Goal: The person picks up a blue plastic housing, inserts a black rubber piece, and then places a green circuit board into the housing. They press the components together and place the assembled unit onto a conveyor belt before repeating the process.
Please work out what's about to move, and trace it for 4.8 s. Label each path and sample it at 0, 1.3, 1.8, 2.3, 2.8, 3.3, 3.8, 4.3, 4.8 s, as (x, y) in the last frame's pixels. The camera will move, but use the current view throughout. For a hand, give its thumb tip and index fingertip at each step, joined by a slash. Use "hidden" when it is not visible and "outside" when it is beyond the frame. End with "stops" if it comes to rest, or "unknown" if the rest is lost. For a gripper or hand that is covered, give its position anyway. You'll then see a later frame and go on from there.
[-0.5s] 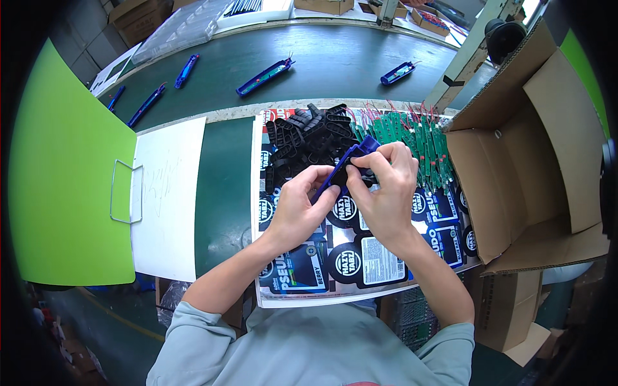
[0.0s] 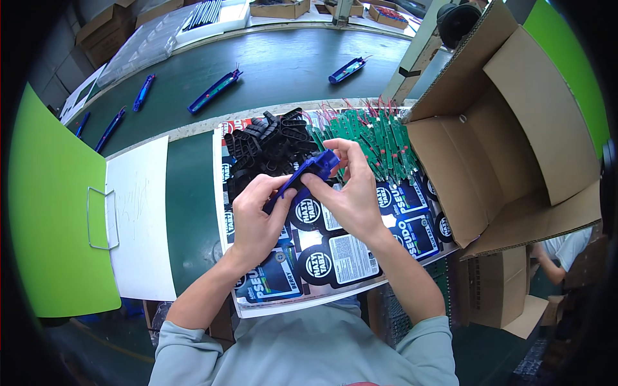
blue plastic housing: (300, 175) (296, 178) (294, 183) (294, 184) (297, 186) (302, 183) (235, 153) (241, 155) (260, 147)
green circuit board: hidden (355, 151) (298, 193) (294, 196) (301, 184) (302, 183) (236, 157) (242, 157) (261, 151)
left hand: (291, 193)/(291, 179) (294, 186)/(295, 173) (285, 176)/(297, 165) (284, 177)/(298, 167) (294, 187)/(302, 170) (298, 192)/(303, 171) (236, 149)/(241, 135) (243, 156)/(246, 140) (264, 147)/(266, 134)
right hand: (306, 178)/(331, 143) (370, 129)/(373, 107) (319, 177)/(322, 157) (311, 184)/(314, 166) (309, 178)/(315, 157) (307, 175)/(333, 142) (297, 184)/(297, 175) (302, 179)/(297, 164) (319, 200)/(317, 185)

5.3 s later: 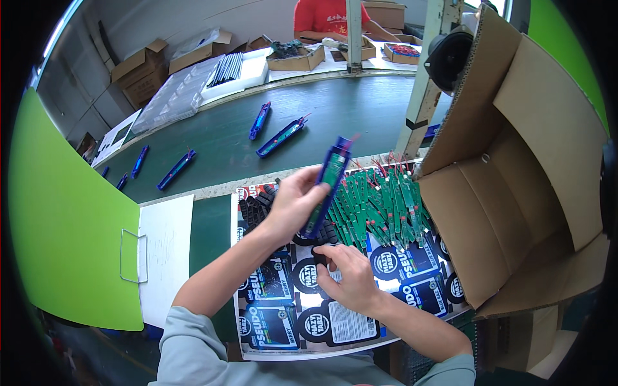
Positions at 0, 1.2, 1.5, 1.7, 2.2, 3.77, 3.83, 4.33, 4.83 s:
blue plastic housing: (326, 188) (349, 232) (354, 237) (349, 229) (358, 234) (322, 191) (322, 190) stops
green circuit board: (327, 188) (349, 234) (352, 241) (347, 234) (356, 238) (322, 195) (321, 194) (319, 189) (323, 189)
black rubber piece: (320, 258) (365, 264) (365, 267) (366, 262) hidden (327, 268) (326, 269) (325, 271) hidden
left hand: (329, 185)/(332, 170) (344, 235)/(370, 225) (350, 238)/(376, 228) (348, 231)/(372, 219) (356, 233)/(378, 219) (322, 185)/(331, 175) (322, 184)/(331, 174) (319, 179)/(324, 168) (322, 182)/(328, 170)
right hand: (322, 268)/(318, 251) (362, 251)/(349, 238) (362, 252)/(351, 251) (364, 246)/(354, 246) (347, 268)/(352, 251) (332, 265)/(326, 254) stops

